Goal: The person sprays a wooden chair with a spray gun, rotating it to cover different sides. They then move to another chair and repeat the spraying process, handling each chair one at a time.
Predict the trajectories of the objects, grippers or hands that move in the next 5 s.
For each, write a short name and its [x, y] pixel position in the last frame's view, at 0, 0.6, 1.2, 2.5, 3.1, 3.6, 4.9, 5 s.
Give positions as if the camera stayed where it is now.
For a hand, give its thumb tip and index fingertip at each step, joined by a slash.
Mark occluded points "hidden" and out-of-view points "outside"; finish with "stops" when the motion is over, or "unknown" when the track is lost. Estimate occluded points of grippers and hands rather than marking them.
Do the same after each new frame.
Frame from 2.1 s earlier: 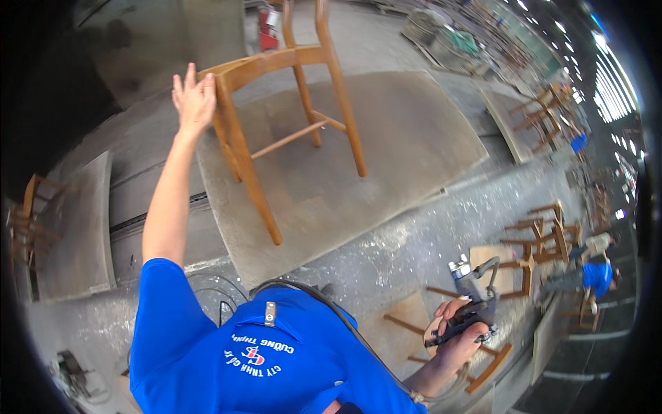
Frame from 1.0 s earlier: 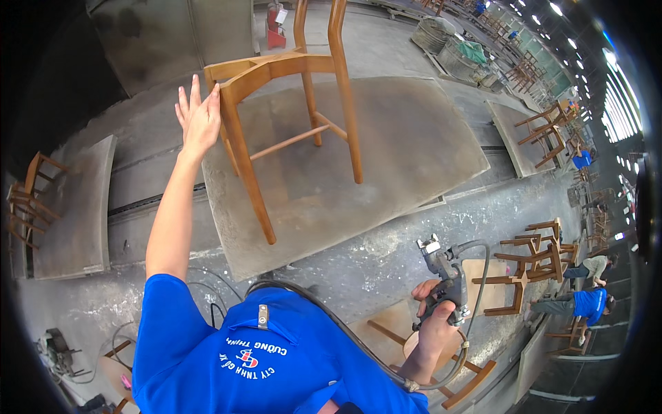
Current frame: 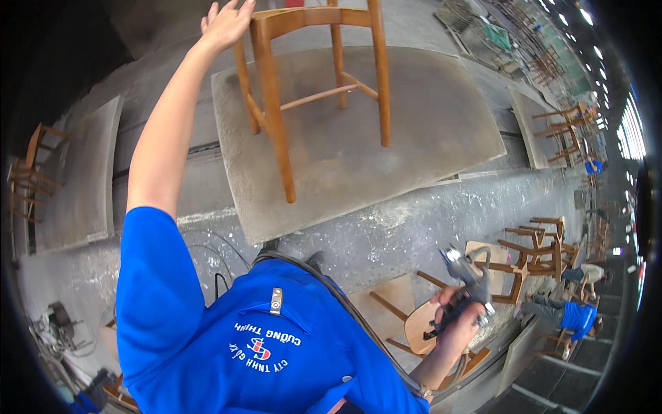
wooden chair frame without seat: [308, 52] [334, 72] [359, 85] [338, 62] [338, 77] [346, 60] [359, 49] [357, 53]
metal spray gun with hose: [468, 284] [432, 280] [453, 356] [421, 333] [434, 338] [496, 340] [555, 212] [550, 206]
left hand: [250, 3]/[244, 10] [317, 71]/[313, 91] [354, 112]/[339, 133] [282, 34]/[267, 31] [282, 94]/[266, 91] [317, 72]/[295, 82] [282, 30]/[261, 37] [275, 33]/[254, 42]
right hand: [481, 309]/[451, 290] [432, 292]/[415, 286] [449, 380]/[436, 349] [432, 334]/[412, 334] [448, 345]/[425, 338] [494, 369]/[483, 327] [568, 229]/[546, 220] [562, 213]/[542, 211]

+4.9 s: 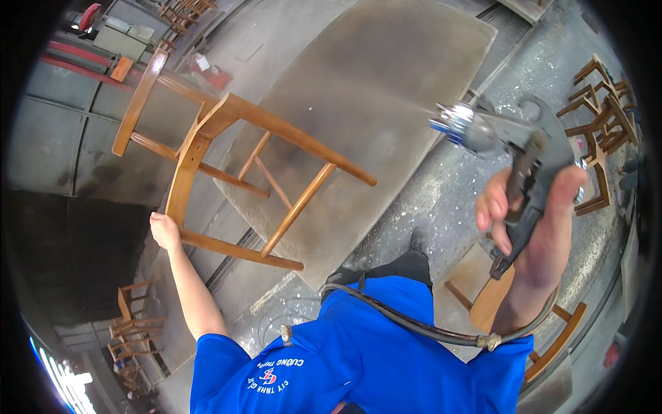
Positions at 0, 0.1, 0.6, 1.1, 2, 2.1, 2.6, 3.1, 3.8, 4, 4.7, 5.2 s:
wooden chair frame without seat: [212, 145] [215, 147] [213, 151] [217, 153] [225, 156] [230, 157] [255, 113] [265, 103] stops
metal spray gun with hose: [517, 150] [509, 131] [504, 183] [420, 112] [411, 83] [422, 69] [480, 269] [432, 374] [508, 302] [499, 295] [506, 250] [425, 254]
left hand: [153, 212]/[156, 216] [153, 217]/[157, 222] [147, 218]/[152, 228] [162, 212]/[159, 218] [195, 231]/[192, 239] [217, 240]/[213, 248] [235, 186]/[212, 189] [345, 314]/[353, 317] [337, 316]/[353, 319] [340, 320]/[356, 322] [341, 323]/[358, 324] [308, 339]/[326, 340]
right hand: [576, 173]/[504, 186] [549, 126]/[500, 154] [515, 176]/[502, 198] [435, 115]/[416, 126] [437, 78]/[418, 109] [464, 70]/[434, 100] [490, 286]/[477, 277] [423, 412]/[432, 370] [513, 336]/[489, 311] [522, 321]/[491, 304] [525, 281]/[493, 260] [420, 264]/[422, 256]

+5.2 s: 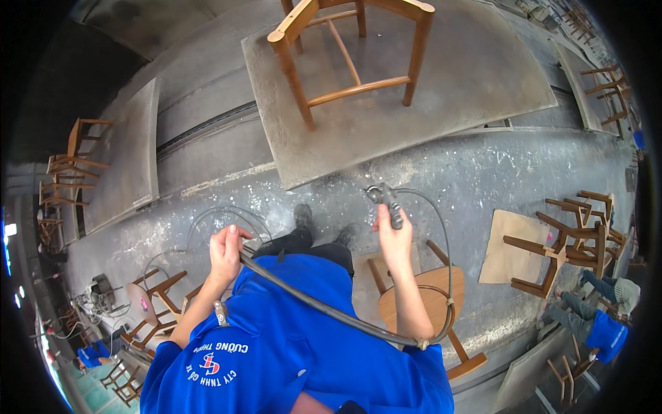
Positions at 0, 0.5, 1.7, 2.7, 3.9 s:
metal spray gun with hose: [387, 202] [237, 199] [172, 171] [431, 175] outside
left hand: [232, 224]/[248, 237] [171, 179]/[190, 192] [149, 169]/[164, 180] [238, 143]/[250, 166] [288, 75]/[306, 97]
right hand: [378, 207]/[382, 203] [244, 228]/[228, 186] [173, 186]/[173, 149] [418, 171]/[427, 166] [390, 16]/outside

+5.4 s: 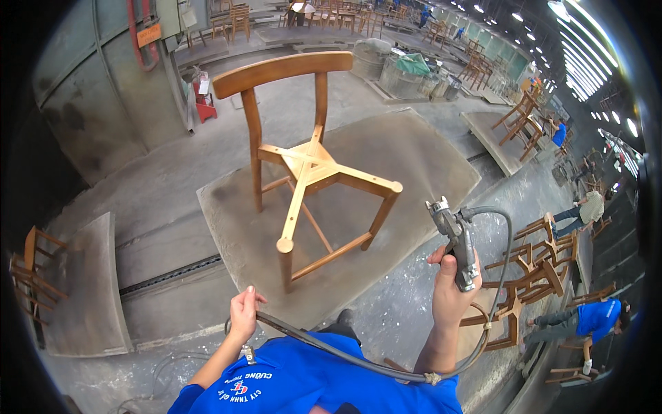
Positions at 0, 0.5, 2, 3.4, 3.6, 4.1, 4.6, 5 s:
wooden chair frame without seat: [308, 171] [308, 171] [340, 148] [381, 131] stops
metal spray gun with hose: [456, 238] [498, 192] [484, 218] [383, 242] [365, 253] [326, 282] [304, 284] [307, 284]
left hand: [251, 286]/[265, 303] [317, 280]/[326, 294] [353, 174]/[351, 195] [245, 353]/[249, 355] [283, 310]/[282, 313] [266, 325]/[265, 328] [214, 294]/[218, 293] [131, 238]/[136, 234]
right hand: [445, 255]/[453, 233] [503, 205]/[490, 206] [497, 250]/[486, 205] [379, 253]/[382, 231] [359, 261]/[360, 243] [325, 290]/[321, 290] [302, 294]/[305, 297] [304, 293]/[304, 295]

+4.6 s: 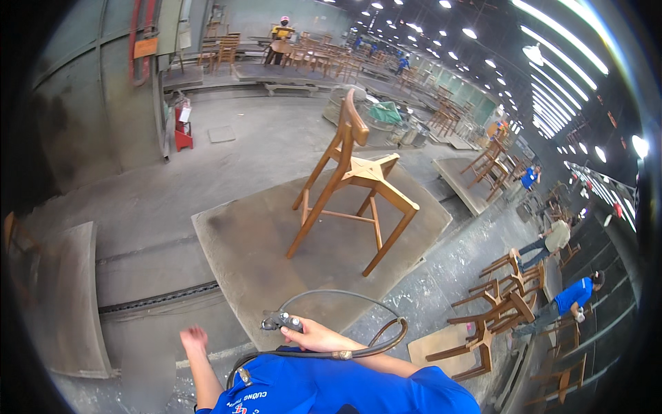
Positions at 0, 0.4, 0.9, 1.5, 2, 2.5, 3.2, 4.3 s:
metal spray gun with hose: [282, 322] [286, 322] [288, 325] [277, 326] [300, 331] [289, 326] [291, 325] [286, 318]
left hand: [184, 328]/[188, 327] [129, 263]/[135, 259] unknown

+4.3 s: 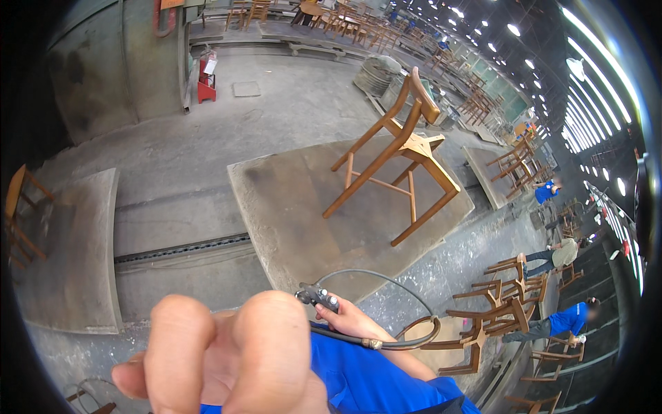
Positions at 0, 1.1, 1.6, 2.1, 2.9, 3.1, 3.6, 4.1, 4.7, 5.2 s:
metal spray gun with hose: [318, 297] [304, 287] [314, 294] [313, 296] [305, 298] [305, 297] [299, 298] [334, 291] [334, 294] [325, 302]
left hand: [173, 404]/outside [137, 320]/[178, 366] [218, 250]/[244, 243] [186, 242]/[188, 241] [223, 245]/[227, 245] [224, 246]/[228, 246] [276, 115]/[250, 62] outside [249, 246]/[255, 249] [293, 262]/[300, 257]
right hand: [317, 308]/[315, 309] [315, 308]/[312, 308] [314, 302]/[311, 302] [310, 302]/[310, 304] [302, 306]/[302, 310] [302, 305]/[300, 304] [300, 308]/[297, 306] [331, 301]/[326, 298] [332, 304]/[328, 295] [324, 312]/[321, 298]

